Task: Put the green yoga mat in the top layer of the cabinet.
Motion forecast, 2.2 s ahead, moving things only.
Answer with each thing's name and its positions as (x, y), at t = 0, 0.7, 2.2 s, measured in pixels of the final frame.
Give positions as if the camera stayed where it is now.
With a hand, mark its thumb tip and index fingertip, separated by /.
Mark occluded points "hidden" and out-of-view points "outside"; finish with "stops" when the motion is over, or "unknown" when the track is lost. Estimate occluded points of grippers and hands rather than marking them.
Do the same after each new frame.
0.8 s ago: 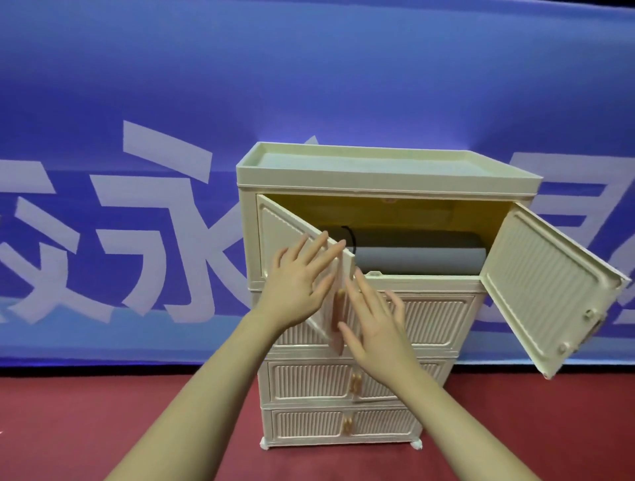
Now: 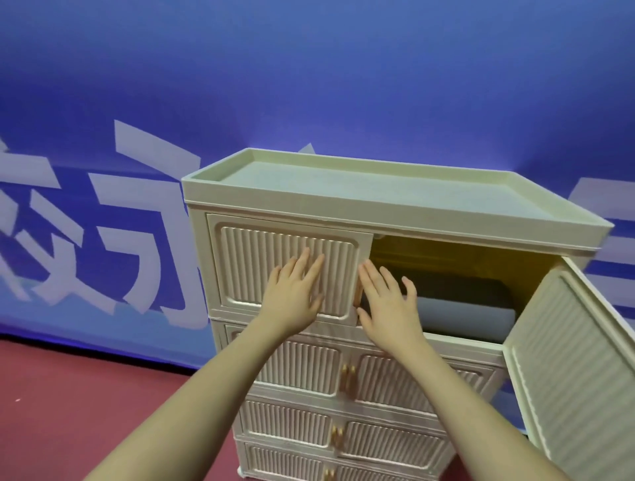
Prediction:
cream ribbed cabinet door: (583, 382) (555, 392) (452, 293)
left hand: (324, 289)/(321, 249) (537, 398)/(518, 327) (372, 290)/(372, 256)
right hand: (360, 310)/(361, 268) (619, 393)/(609, 339) (406, 310)/(410, 266)

